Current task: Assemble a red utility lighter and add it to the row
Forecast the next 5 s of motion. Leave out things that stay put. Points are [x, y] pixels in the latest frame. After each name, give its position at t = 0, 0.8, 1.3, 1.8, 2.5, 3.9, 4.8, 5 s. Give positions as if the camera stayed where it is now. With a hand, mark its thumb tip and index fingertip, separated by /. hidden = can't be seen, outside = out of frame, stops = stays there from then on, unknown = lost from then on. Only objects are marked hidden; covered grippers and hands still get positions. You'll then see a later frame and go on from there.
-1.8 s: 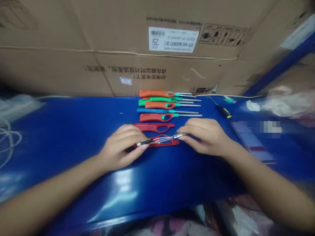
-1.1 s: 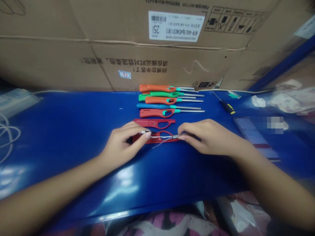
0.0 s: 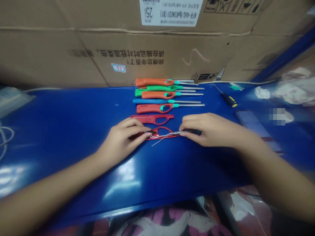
metal nozzle tube with wired igniter: [177, 133] [171, 135] [167, 146] [165, 148] [179, 134] [176, 135] [176, 135] [181, 134]
left hand: [149, 134]/[154, 131] [157, 144]/[160, 134] [157, 149]/[161, 144] [159, 150]/[163, 147] [159, 150]/[160, 128] [152, 137]/[156, 133] stops
right hand: [184, 135]/[181, 136] [176, 138]/[174, 140] [168, 147]/[170, 153] [169, 150]/[168, 153] [175, 138]/[182, 136] [177, 135]/[183, 137] [183, 134]/[183, 137] [179, 135]/[180, 131]

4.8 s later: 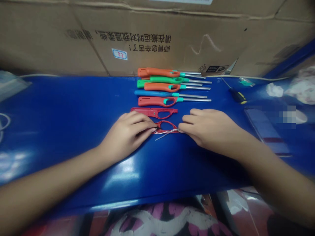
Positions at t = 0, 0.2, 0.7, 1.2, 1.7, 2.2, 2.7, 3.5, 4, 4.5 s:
left hand: [154, 131]/[158, 128] [154, 131]/[158, 129] [155, 129]/[158, 127] [155, 127]/[157, 125] [155, 128]/[156, 127] [152, 131]/[158, 124] [147, 138]/[158, 124] [148, 136]/[155, 130] [150, 137]/[156, 132] [145, 137]/[159, 129]
right hand: [187, 130]/[186, 133] [182, 131]/[183, 127] [178, 128]/[185, 130] [176, 129]/[185, 131] [176, 129]/[184, 131] [176, 129]/[185, 131] [178, 129]/[186, 131] [175, 128]/[174, 129] [167, 128]/[166, 132] [173, 141]/[167, 139]

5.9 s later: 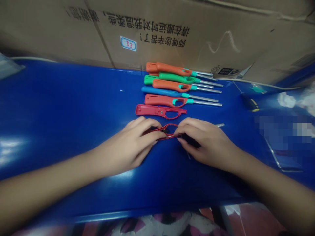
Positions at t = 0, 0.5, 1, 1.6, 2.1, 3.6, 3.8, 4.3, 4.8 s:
metal nozzle tube with wired igniter: [191, 132] [191, 131] [189, 130] [200, 133] stops
teal plastic trigger: [257, 89] [257, 89] [257, 89] [257, 89] [257, 88] [244, 80] [241, 79] [212, 104] [190, 116]
left hand: [155, 142]/[168, 137] [155, 142]/[166, 137] [155, 138]/[167, 129] [152, 138]/[165, 131] [153, 138]/[164, 131] [152, 137]/[165, 131] [151, 137]/[165, 131] [152, 138]/[167, 132] [153, 138]/[165, 128]
right hand: [182, 139]/[175, 137] [182, 138]/[176, 136] [190, 126]/[186, 129] [263, 86]/[263, 81] [251, 89]/[253, 85] [237, 83]/[236, 87] [244, 79]/[232, 79] [204, 109]/[200, 102] [197, 120]/[192, 121]

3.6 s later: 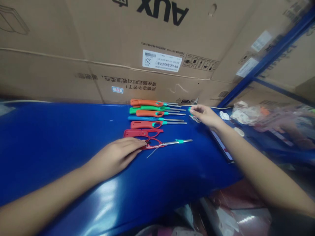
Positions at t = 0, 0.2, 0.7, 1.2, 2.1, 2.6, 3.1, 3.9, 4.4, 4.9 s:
red lighter shell half: [147, 144] [146, 144] [146, 146] [146, 147] [143, 150] [144, 152] [144, 154] [143, 159] [144, 156] [146, 155]
teal plastic trigger: [190, 109] [182, 111] [173, 124] [163, 134] [153, 144] [153, 147] [152, 149] [151, 153] [153, 155] [152, 152]
left hand: [139, 152]/[148, 146] [138, 152]/[148, 146] [139, 153]/[149, 146] [140, 153]/[147, 144] [140, 153]/[147, 145] [141, 153]/[148, 147] [141, 155]/[148, 148] [141, 159]/[147, 154] [141, 160]/[154, 152] [141, 162]/[155, 153]
right hand: [187, 110]/[189, 112] [183, 111]/[180, 111] [169, 128]/[167, 124] [167, 135]/[165, 136] [160, 145]/[159, 148] [160, 146]/[159, 149] [158, 149]/[157, 151] [159, 153]/[157, 156] [159, 155]/[156, 156] [174, 127]/[171, 125]

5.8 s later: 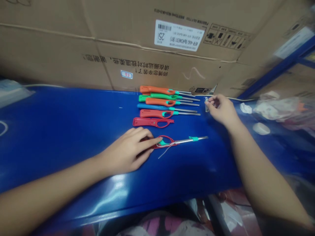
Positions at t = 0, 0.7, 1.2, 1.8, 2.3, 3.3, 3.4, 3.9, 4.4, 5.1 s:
small clear gas tank: [207, 105] [154, 138] [148, 144] stops
left hand: [151, 149]/[163, 141] [154, 143]/[156, 141] [149, 148]/[157, 144] [147, 145]/[156, 144] [147, 146]/[154, 146] [148, 147]/[156, 144] stops
right hand: [205, 103]/[206, 103] [164, 152]/[159, 140] [167, 146]/[165, 148] [164, 145]/[161, 147] [164, 143]/[162, 145] [164, 145]/[162, 147] stops

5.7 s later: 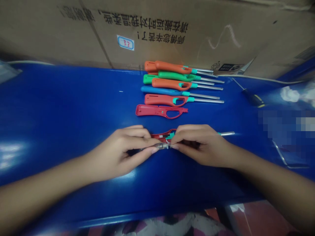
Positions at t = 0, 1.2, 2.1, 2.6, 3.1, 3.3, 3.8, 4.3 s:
left hand: [154, 150]/[166, 147] [156, 149]/[167, 143] [157, 149]/[169, 145] [157, 147]/[167, 144] [158, 148]/[167, 145] [159, 146]/[166, 144] [158, 145]/[166, 144] [157, 147]/[165, 140]
right hand: [175, 147]/[172, 151] [175, 143]/[171, 145] [174, 144]/[171, 148] [175, 141]/[172, 142] [174, 142]/[173, 145] [175, 140]/[174, 144] stops

